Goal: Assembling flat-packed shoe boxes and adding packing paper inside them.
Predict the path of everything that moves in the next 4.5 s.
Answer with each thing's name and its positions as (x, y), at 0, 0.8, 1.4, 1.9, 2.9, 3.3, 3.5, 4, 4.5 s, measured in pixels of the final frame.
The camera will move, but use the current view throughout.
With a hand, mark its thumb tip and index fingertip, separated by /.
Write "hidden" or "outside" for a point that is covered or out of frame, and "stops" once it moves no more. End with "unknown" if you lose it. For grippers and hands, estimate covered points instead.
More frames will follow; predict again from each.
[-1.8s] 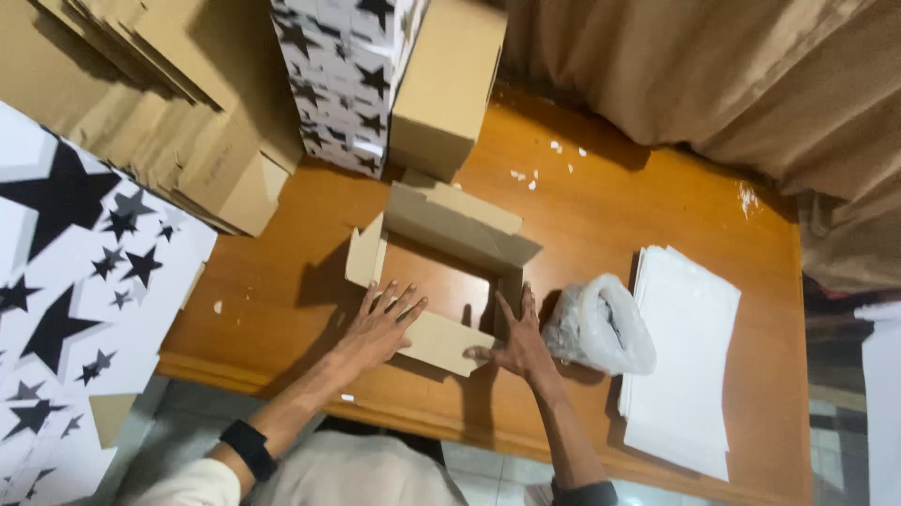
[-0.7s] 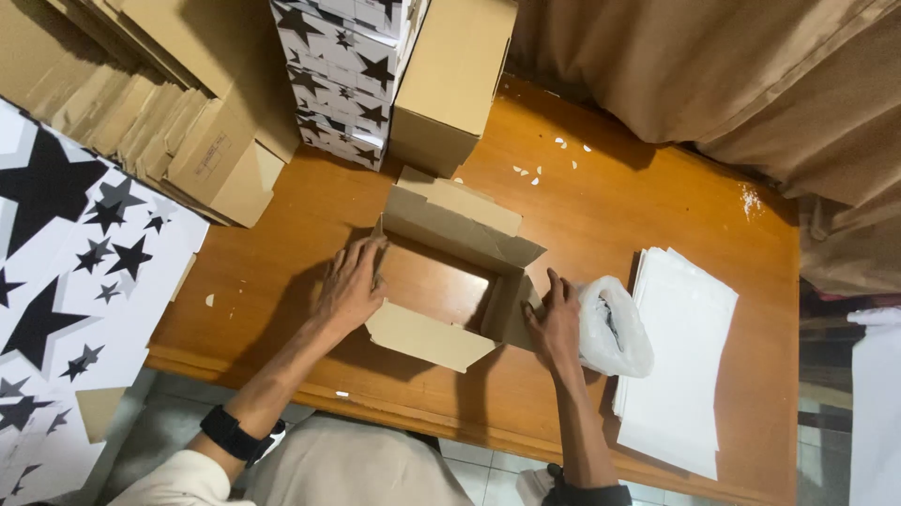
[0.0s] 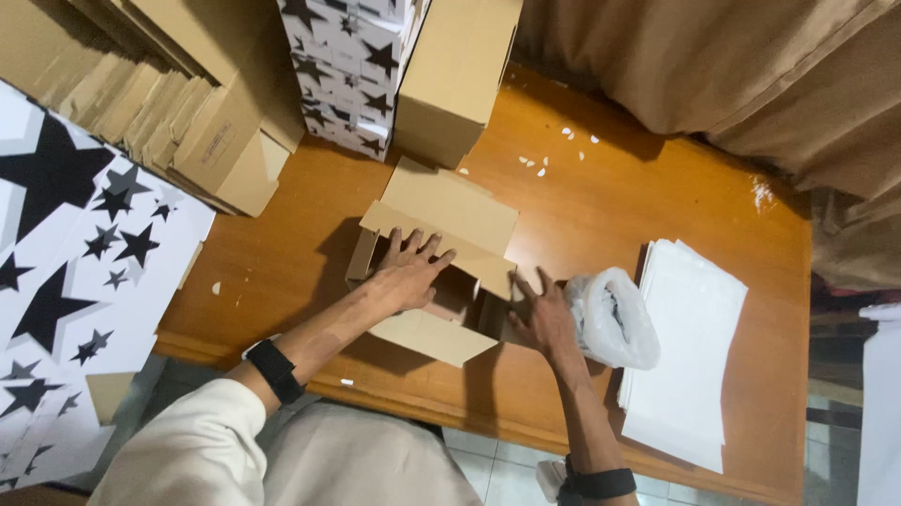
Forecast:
plain brown cardboard shoe box: (436, 267) (451, 311) (472, 293) (435, 335) (417, 292) (416, 289) (408, 297) (415, 289) (407, 274)
left hand: (426, 299)/(447, 256) (365, 313)/(357, 271) (487, 405)/(461, 359) (403, 341)/(439, 298) (463, 285)/(463, 253) (468, 287)/(472, 272) (437, 297)/(436, 276) (387, 309)/(422, 266) (385, 285)/(428, 260)
right hand: (511, 317)/(516, 273) (537, 325)/(577, 293) (492, 380)/(506, 346) (536, 328)/(528, 327) (478, 337)/(498, 331) (484, 320)/(498, 298) (476, 313)/(486, 302) (485, 277)/(496, 257) (471, 288)/(485, 255)

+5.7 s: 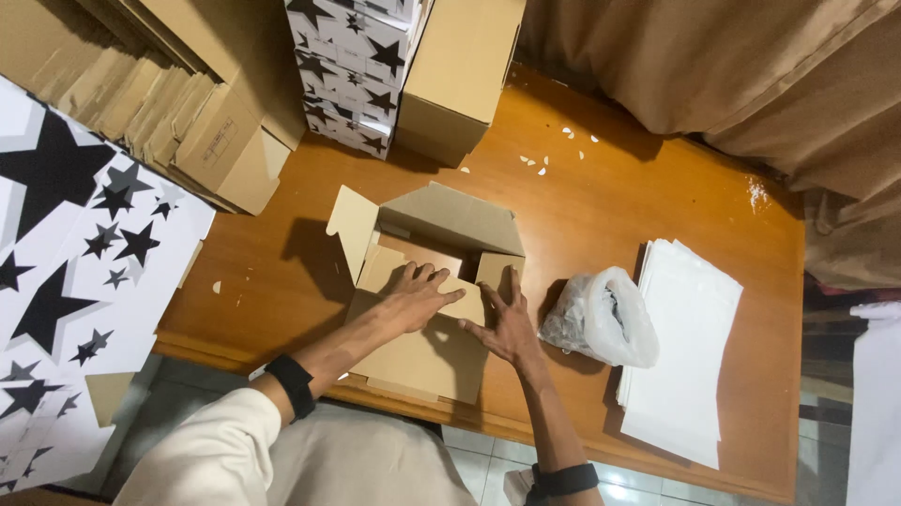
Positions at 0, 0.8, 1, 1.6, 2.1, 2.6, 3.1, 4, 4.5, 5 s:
plain brown cardboard shoe box: (434, 287) (435, 289) (436, 292) (433, 290) (430, 290) (429, 292) (459, 277) (444, 313) (459, 304) (459, 304)
left hand: (425, 308)/(463, 293) (395, 290)/(401, 266) (398, 302)/(400, 268) (398, 304)/(388, 229) (398, 310)/(405, 255) (390, 249)/(348, 216) (309, 217)/(349, 216) (430, 386)/(414, 343) (576, 411)/(584, 383) (643, 432)/(611, 430)
right hand: (458, 325)/(483, 284) (455, 331)/(474, 283) (455, 334)/(476, 283) (483, 278)/(522, 232) (453, 312)/(470, 275) (491, 284)/(509, 278) (602, 308)/(570, 280) (482, 397)/(490, 377) (639, 423)/(649, 412) (698, 443)/(724, 443)

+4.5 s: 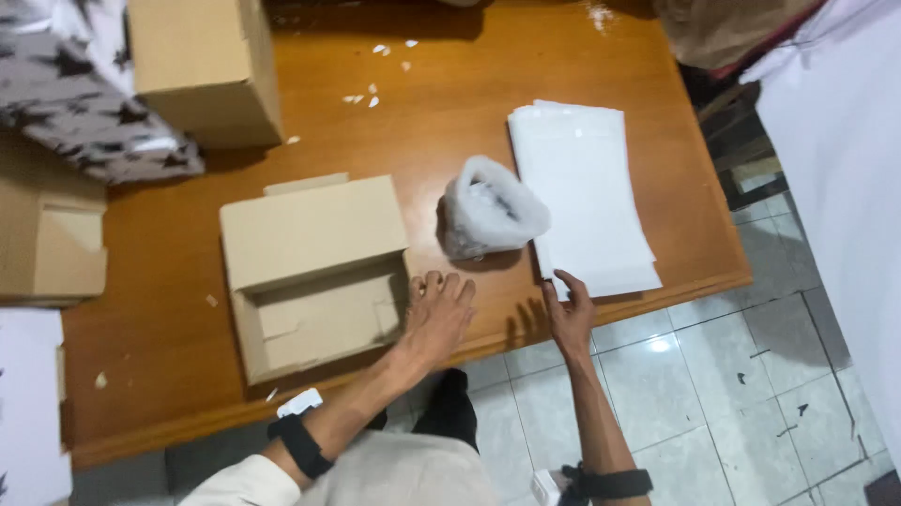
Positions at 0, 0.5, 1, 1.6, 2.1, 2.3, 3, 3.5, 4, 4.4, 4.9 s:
white packing paper sheet: (586, 201) (571, 209) (583, 239) (575, 219) (602, 231) (538, 239) (343, 300) (324, 311) (340, 289) (331, 307) (332, 317)
left hand: (472, 314)/(467, 285) (563, 294)/(539, 308) (555, 273)/(537, 269) (545, 275)/(530, 281) (524, 243)/(520, 250) (487, 247)/(474, 250) (299, 320)/(288, 320) (294, 324)/(301, 311) (305, 313)/(315, 298) (340, 319)/(333, 313) (442, 277)/(424, 258)
right hand: (547, 290)/(555, 275) (627, 274)/(651, 261) (621, 304)/(620, 310) (626, 240)/(630, 241) (667, 243)/(638, 216) (632, 254)/(588, 232) (406, 261)/(397, 273) (380, 294)/(360, 281) (370, 319)/(345, 308) (386, 282)/(371, 273) (506, 212)/(494, 204)

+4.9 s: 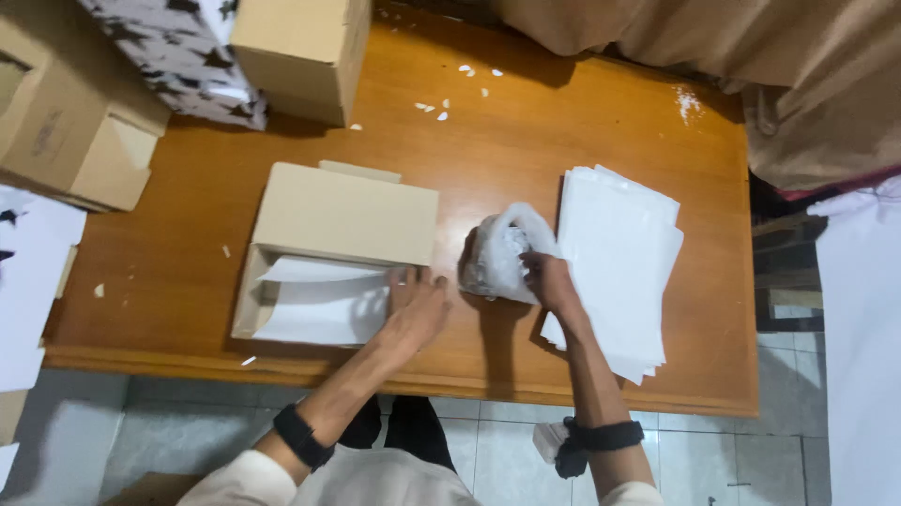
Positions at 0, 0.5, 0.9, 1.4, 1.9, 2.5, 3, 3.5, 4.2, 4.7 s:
white packing paper sheet: (331, 299) (348, 302) (349, 291) (336, 289) (325, 292) (315, 307) (304, 299) (285, 306) (312, 326) (312, 326)
small silica gel packet: hidden hidden (488, 251) (391, 287) (372, 283) (373, 276) (393, 256) (331, 299) hidden hidden
left hand: (449, 305)/(440, 279) (372, 300)/(361, 275) (341, 324)/(337, 290) (292, 297)/(298, 249) (292, 297)/(299, 255) (300, 332)/(314, 271) (291, 272)/(296, 269) (298, 256)/(293, 219) (275, 304)/(250, 257) (308, 336)/(264, 287)
right hand: (535, 266)/(527, 254) (527, 266)/(529, 261) (504, 249)/(506, 252) (401, 284)/(400, 290) (383, 282)/(383, 290) (387, 278)/(383, 287) (408, 264)/(403, 272) (380, 315)/(382, 302) (407, 318)/(395, 289) (404, 316)/(416, 280)

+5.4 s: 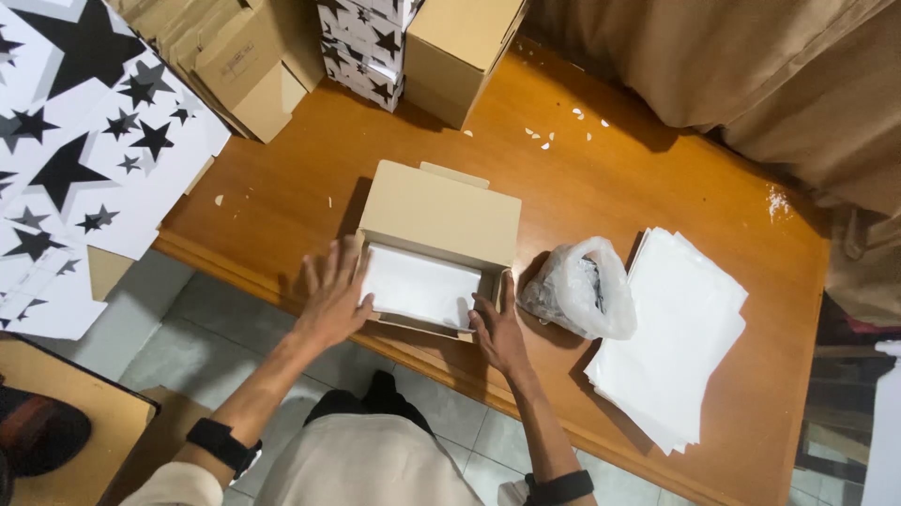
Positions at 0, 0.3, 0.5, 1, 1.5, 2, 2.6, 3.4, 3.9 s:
plain brown cardboard shoe box: (435, 254) (428, 260) (430, 256) (436, 255) (430, 255) (428, 257) (424, 287) (415, 278) (413, 283)
left hand: (374, 305)/(367, 255) (394, 336)/(395, 315) (378, 311)/(383, 300) (414, 292)/(412, 274) (428, 314)/(412, 292) (370, 225)/(345, 189) (374, 311)/(345, 239) (374, 319)/(351, 267) (378, 324)/(350, 273)
right hand: (472, 314)/(476, 295) (450, 346)/(462, 314) (461, 330)/(467, 326) (480, 295)/(499, 271) (550, 283)/(556, 271) (495, 250)/(526, 227) (461, 341)/(476, 296) (444, 334)/(445, 312) (441, 332)/(449, 298)

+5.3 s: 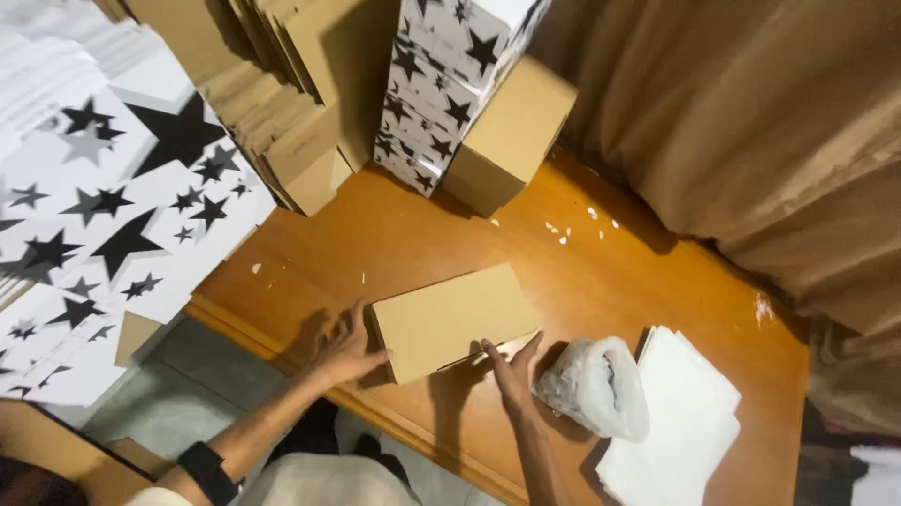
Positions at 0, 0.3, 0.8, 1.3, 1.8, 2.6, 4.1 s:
plain brown cardboard shoe box: (453, 323) (448, 316) (535, 262) (541, 116) (540, 87) (531, 93) (531, 93)
flat white shoe box with black stars: (129, 240) (129, 240) (129, 240) (129, 240) (129, 240) (129, 240) (194, 297)
left hand: (393, 360)/(363, 306) (366, 343)/(382, 286) (454, 316)/(476, 258) (478, 185)/(505, 143) (482, 180)/(496, 128) (372, 232)/(375, 192) (148, 294)/(133, 292)
right hand: (485, 343)/(543, 332) (410, 373)/(463, 346) (508, 347)/(558, 331) (555, 200)/(577, 173) (534, 162)/(546, 145) (395, 208)/(418, 166) (238, 240)/(245, 164)

